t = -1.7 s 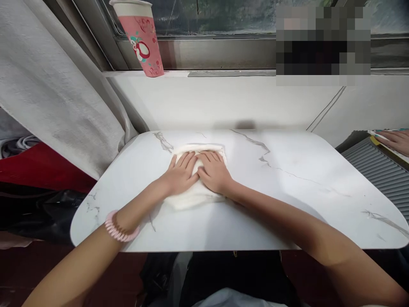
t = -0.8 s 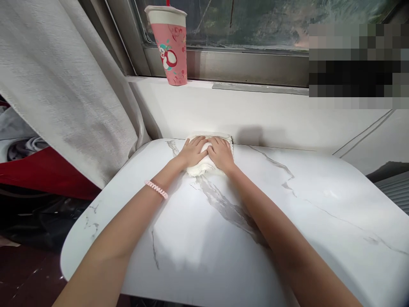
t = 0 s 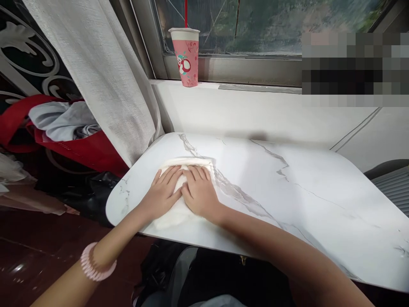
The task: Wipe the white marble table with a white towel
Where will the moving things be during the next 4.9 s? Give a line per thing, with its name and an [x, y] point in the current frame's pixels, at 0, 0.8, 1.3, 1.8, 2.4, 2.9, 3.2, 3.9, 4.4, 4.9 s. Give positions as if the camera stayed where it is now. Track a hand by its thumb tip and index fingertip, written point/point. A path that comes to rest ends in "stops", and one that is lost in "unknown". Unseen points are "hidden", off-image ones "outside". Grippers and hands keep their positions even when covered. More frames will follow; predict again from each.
white towel: [183, 191] [165, 171] [178, 146] [175, 144] [152, 176] [145, 199] [149, 198] [178, 152] [186, 148] [181, 181]
left hand: [182, 187]/[185, 172] [166, 167]/[170, 155] [177, 142]/[182, 136] [172, 141]/[177, 134] [148, 171]/[156, 159] [137, 196]/[146, 177] [142, 195]/[151, 176] [179, 148]/[182, 141] [185, 143]/[187, 137] [178, 177]/[182, 163]
right hand: [185, 183]/[181, 173] [164, 164]/[166, 155] [178, 139]/[178, 137] [174, 138]/[175, 135] [150, 168]/[153, 162] [141, 191]/[144, 179] [147, 191]/[149, 177] [179, 145]/[180, 141] [187, 140]/[185, 138] [181, 173]/[179, 166]

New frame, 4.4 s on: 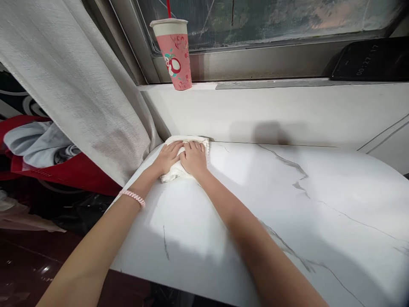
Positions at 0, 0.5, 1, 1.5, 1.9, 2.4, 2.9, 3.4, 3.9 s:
white towel: [184, 159] [178, 201] [175, 244] [198, 188] [209, 159] [218, 159] [224, 205] [239, 253] [244, 196]
left hand: [182, 154]/[185, 146] [174, 197]/[179, 179] [173, 234]/[176, 207] [199, 183]/[200, 169] [210, 154]/[210, 146] [217, 154]/[217, 145] [222, 198]/[221, 181] [242, 241]/[235, 210] [247, 190]/[244, 175]
right hand: [184, 150]/[183, 147] [177, 195]/[175, 184] [178, 234]/[171, 214] [201, 180]/[196, 172] [211, 152]/[207, 147] [221, 153]/[214, 148] [229, 198]/[221, 185] [250, 242]/[234, 219] [253, 189]/[242, 178]

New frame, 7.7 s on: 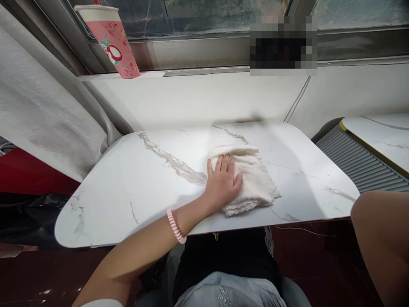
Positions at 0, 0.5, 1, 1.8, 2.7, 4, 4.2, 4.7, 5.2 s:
white towel: [243, 180] [242, 179] [239, 180] [226, 137] [252, 182] [254, 133] [255, 135] [276, 158] [315, 188]
left hand: [240, 174]/[234, 159] [240, 174]/[234, 160] [238, 173]/[233, 159] [229, 129]/[227, 123] [257, 176]/[250, 160] [260, 126]/[255, 122] [261, 127]/[256, 122] [284, 151]/[276, 140] [329, 185]/[314, 164]

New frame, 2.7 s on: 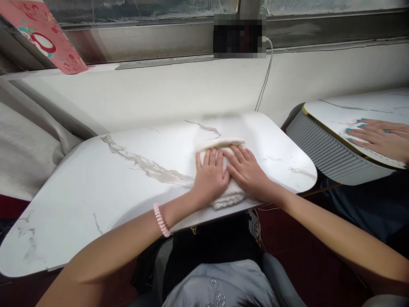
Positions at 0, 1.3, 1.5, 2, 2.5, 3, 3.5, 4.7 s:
white towel: [224, 173] [227, 124] [228, 126] [247, 147] [280, 170] [271, 144] [259, 126] [273, 144]
left hand: [227, 166]/[221, 151] [231, 117]/[227, 113] [232, 118]/[228, 113] [253, 139]/[246, 130] [291, 166]/[278, 148] [279, 139]/[269, 128] [265, 121]/[258, 114] [280, 139]/[270, 129]
right hand: [228, 165]/[222, 152] [231, 114]/[226, 112] [234, 116]/[229, 113] [254, 137]/[247, 132] [282, 149]/[279, 154] [273, 126]/[271, 131] [260, 112]/[259, 115] [274, 130]/[269, 127]

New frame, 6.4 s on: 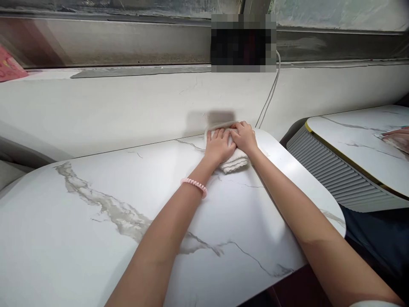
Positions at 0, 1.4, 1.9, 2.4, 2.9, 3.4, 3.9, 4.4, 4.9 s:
white towel: [229, 148] [233, 220] [210, 235] [179, 191] [165, 161] [159, 169] [164, 214] [153, 304] [125, 287]
left hand: [232, 139]/[229, 131] [239, 213]/[228, 187] [217, 230]/[209, 200] [179, 183]/[180, 169] [163, 153]/[166, 143] [157, 164]/[155, 150] [160, 210]/[160, 185] [153, 285]/[156, 244] [119, 260]/[130, 236]
right hand: [232, 131]/[229, 130] [235, 193]/[227, 183] [213, 208]/[205, 195] [180, 169]/[177, 163] [165, 143]/[164, 140] [156, 153]/[154, 147] [159, 196]/[157, 183] [146, 285]/[142, 245] [117, 261]/[117, 227]

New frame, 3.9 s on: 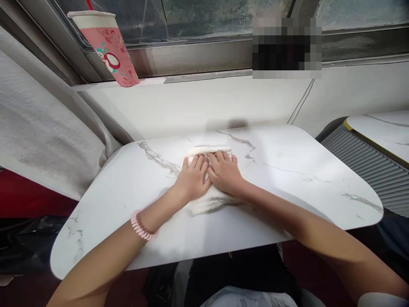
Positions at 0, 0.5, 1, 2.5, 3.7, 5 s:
white towel: [212, 180] [211, 228] [192, 215] [147, 209] [144, 152] [108, 216]
left hand: [210, 175]/[208, 160] [210, 218]/[207, 198] [189, 199]/[190, 190] [144, 206]/[144, 184] [140, 146]/[145, 138] [99, 208]/[107, 187]
right hand: [210, 165]/[206, 158] [209, 212]/[201, 193] [190, 197]/[185, 180] [144, 197]/[140, 183] [142, 144]/[143, 139] [100, 204]/[105, 190]

